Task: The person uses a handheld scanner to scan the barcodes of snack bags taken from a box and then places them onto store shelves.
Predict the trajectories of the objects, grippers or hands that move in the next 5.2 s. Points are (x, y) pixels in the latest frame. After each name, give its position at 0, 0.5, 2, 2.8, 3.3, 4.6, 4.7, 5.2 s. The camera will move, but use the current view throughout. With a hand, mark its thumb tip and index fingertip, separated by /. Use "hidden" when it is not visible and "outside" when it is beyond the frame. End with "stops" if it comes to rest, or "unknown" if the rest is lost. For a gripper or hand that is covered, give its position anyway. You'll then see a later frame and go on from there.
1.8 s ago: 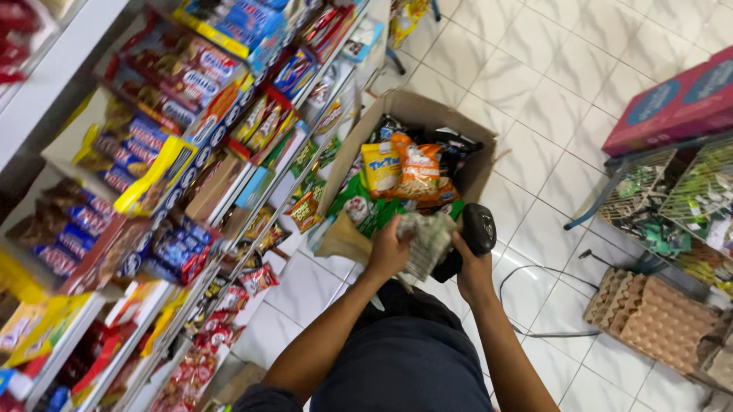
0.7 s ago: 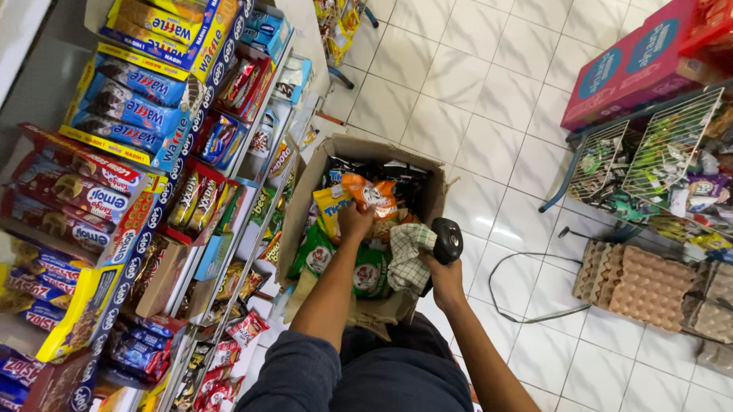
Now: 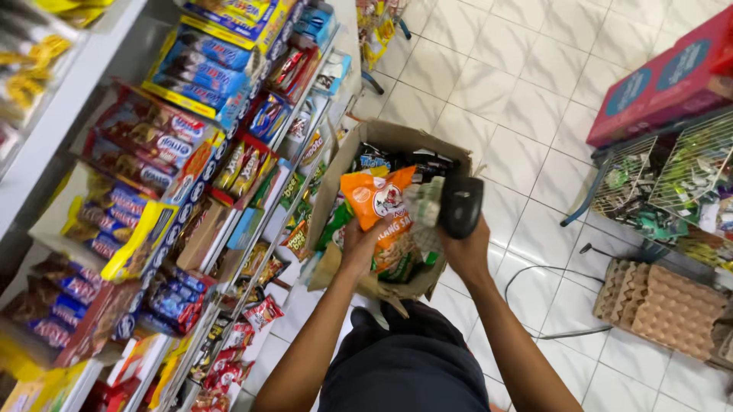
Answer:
black handheld barcode scanner: (460, 207) (396, 276) (408, 313) (451, 306) (449, 274) (379, 325) (374, 329) (319, 320)
green and white checkered cloth: (427, 212) (366, 291) (388, 336) (470, 266) stops
orange Dua Kelinci peanut bag: (383, 214) (326, 300) (344, 361) (393, 297) (400, 284) (293, 340) (290, 345) (223, 388)
left hand: (388, 217)/(386, 207) (330, 294)/(332, 274) (319, 341)/(338, 323) (387, 278)/(390, 257) (395, 276)/(414, 255) (317, 350)/(304, 332) (315, 353)/(304, 335) (291, 384)/(234, 386)
right hand: (439, 223)/(450, 208) (376, 298)/(388, 275) (391, 345)/(386, 322) (457, 318)/(451, 295) (441, 299)/(435, 284) (389, 354)/(396, 342) (386, 357)/(392, 347) (318, 367)/(300, 323)

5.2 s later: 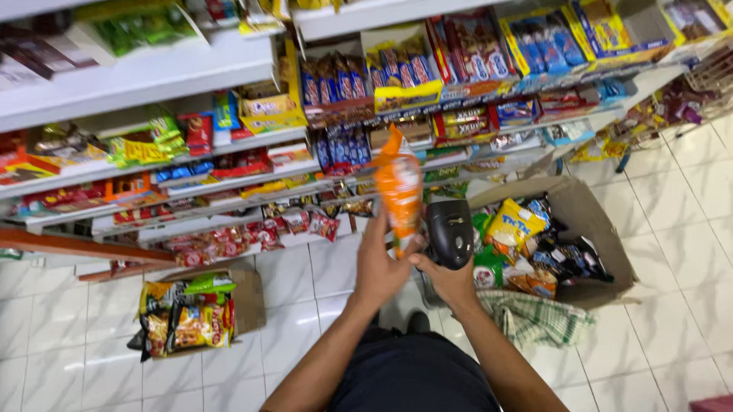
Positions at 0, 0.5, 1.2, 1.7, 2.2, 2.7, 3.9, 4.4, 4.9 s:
black handheld barcode scanner: (449, 233) (490, 169) outside hidden outside outside (662, 215) (536, 312) (471, 269)
orange Dua Kelinci peanut bag: (400, 190) (415, 146) hidden hidden outside outside hidden hidden hidden
left hand: (417, 239)/(388, 199) (364, 173)/(373, 150) outside unknown
right hand: (412, 256)/(431, 222) (461, 196)/(439, 172) outside unknown

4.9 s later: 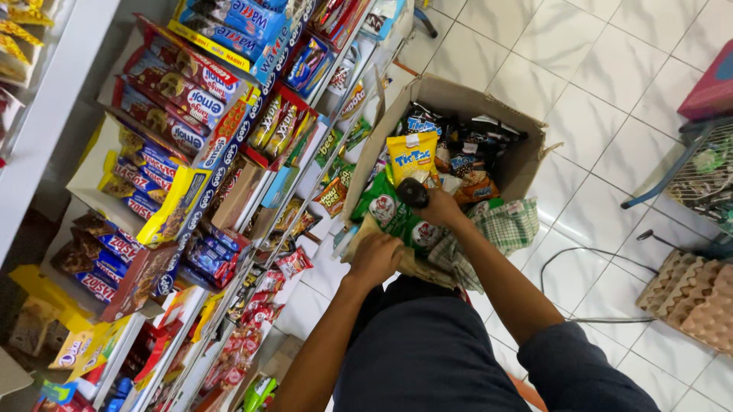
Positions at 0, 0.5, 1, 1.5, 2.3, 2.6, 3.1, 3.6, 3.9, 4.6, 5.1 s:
black handheld barcode scanner: (413, 193) (445, 179) (480, 201) (479, 224) (403, 210) (386, 214) (388, 211) (365, 286) (347, 300) (390, 291) (435, 239)
green and white checkered cloth: (502, 232) (502, 232) (502, 232) (464, 267) (447, 229) (414, 254) (372, 303) (312, 305) (340, 297) (418, 352) (457, 296)
large green Dua Kelinci peanut bag: (424, 231) (425, 221) (414, 210) (410, 204) (385, 180) (363, 209) (352, 252) (327, 286) (312, 289) (339, 327) (381, 313)
left hand: (401, 253)/(399, 248) (402, 238)/(402, 228) (364, 201)/(413, 203) (409, 230)/(398, 202) (411, 231)/(385, 192) (395, 246)/(372, 205) (370, 274)/(348, 231) (344, 311)/(319, 268) (317, 302)/(302, 268) (340, 331)/(344, 311) (382, 306)/(386, 287)
right hand: (415, 210)/(424, 199) (435, 202)/(439, 185) (454, 220)/(453, 201) (472, 236)/(495, 221) (407, 230)/(414, 200) (388, 237)/(394, 201) (380, 239)/(390, 197) (353, 297)/(356, 263) (348, 314)/(347, 283) (400, 330)/(373, 279) (441, 280)/(418, 242)

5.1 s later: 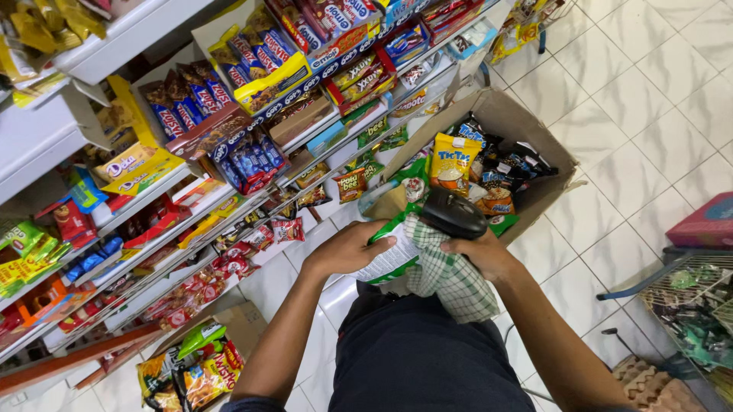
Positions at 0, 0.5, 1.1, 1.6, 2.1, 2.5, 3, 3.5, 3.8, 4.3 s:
black handheld barcode scanner: (452, 214) (495, 210) (527, 213) (508, 232) (527, 218) (479, 194) (387, 214) (363, 191) (343, 162) (346, 100)
green and white checkered cloth: (450, 272) (462, 265) (467, 226) (469, 236) (485, 230) (498, 224) stops
large green Dua Kelinci peanut bag: (389, 251) (417, 238) (405, 216) (425, 229) (454, 225) (416, 219) (348, 190) (289, 193) (294, 211) (255, 136)
left hand: (395, 242)/(401, 233) (425, 234)/(426, 222) (386, 203)/(396, 200) (404, 212)/(414, 210) (430, 219)/(436, 207) (395, 204)/(401, 198) (321, 197)/(338, 192) (266, 224)/(277, 201) (285, 272)/(300, 265) (228, 198)/(191, 143)
right hand: (444, 250)/(435, 214) (476, 234)/(474, 206) (495, 224)/(504, 215) (493, 240)/(506, 239) (490, 224)/(501, 209) (440, 209)/(451, 198) (373, 239)/(379, 229) (354, 195)/(349, 196) (337, 184)/(338, 175) (313, 155)/(319, 109)

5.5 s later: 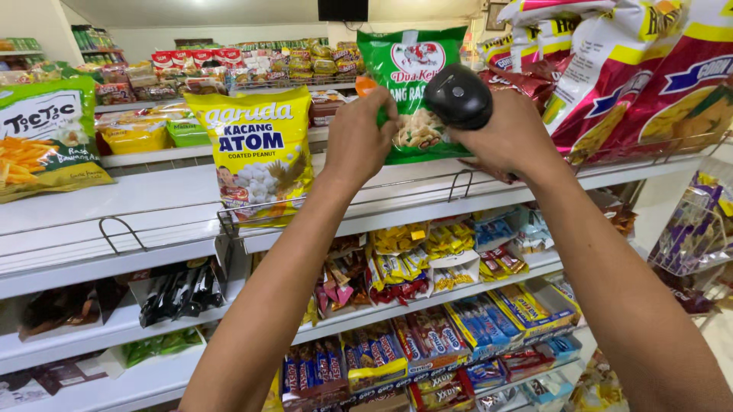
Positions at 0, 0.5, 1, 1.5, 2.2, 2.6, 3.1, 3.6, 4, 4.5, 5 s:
black handheld barcode scanner: (458, 97) (435, 116) (433, 130) (442, 128) (640, 366) outside outside outside outside outside outside
large green Dua Kelinci peanut bag: (412, 92) (420, 108) (408, 105) (412, 106) hidden hidden hidden hidden hidden hidden hidden
left hand: (401, 122)/(390, 112) (403, 168)/(394, 154) (410, 163)/(404, 152) (440, 158)/(430, 158) (589, 370)/(599, 340) outside outside outside outside outside outside
right hand: (449, 135)/(461, 113) (453, 146)/(458, 128) (455, 152)/(452, 141) (464, 152)/(467, 137) (597, 374)/(608, 348) outside outside outside outside outside outside

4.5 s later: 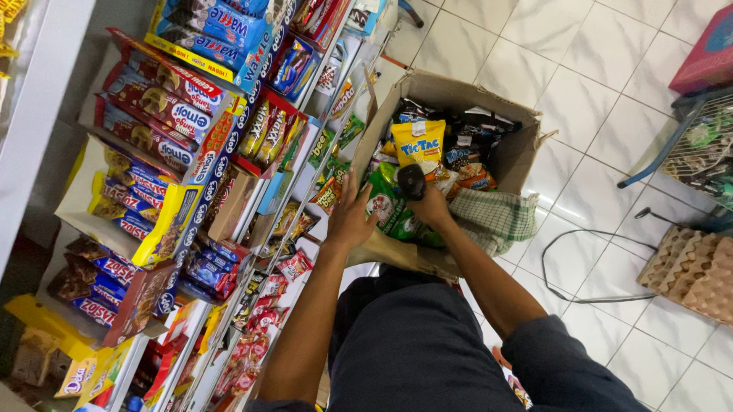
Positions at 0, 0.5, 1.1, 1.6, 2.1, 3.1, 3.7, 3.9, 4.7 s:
black handheld barcode scanner: (411, 182) (475, 154) (479, 199) (510, 190) (367, 270) (377, 319) (436, 197) (413, 111) (403, 163)
green and white checkered cloth: (495, 220) (495, 220) (461, 223) (453, 203) (337, 251) (343, 308) (403, 241) (374, 164) (338, 141)
small green Dua Kelinci peanut bag: (405, 221) (433, 194) (415, 217) (361, 263) (310, 341) outside (299, 366) (308, 328) (311, 282)
left hand: (378, 214)/(368, 184) (392, 204)/(375, 184) (394, 207)/(392, 196) (370, 233)/(374, 214) (342, 282)/(366, 274) (342, 321)/(331, 297) (337, 281)/(341, 263) (346, 259)/(348, 243) (360, 210)/(348, 200)
right hand: (407, 202)/(416, 186) (452, 186)/(452, 163) (483, 217)/(496, 196) (473, 208)/(490, 192) (370, 294)/(356, 260) (378, 337)/(369, 315) (421, 225)/(427, 206) (395, 149)/(402, 125) (405, 194)/(398, 183)

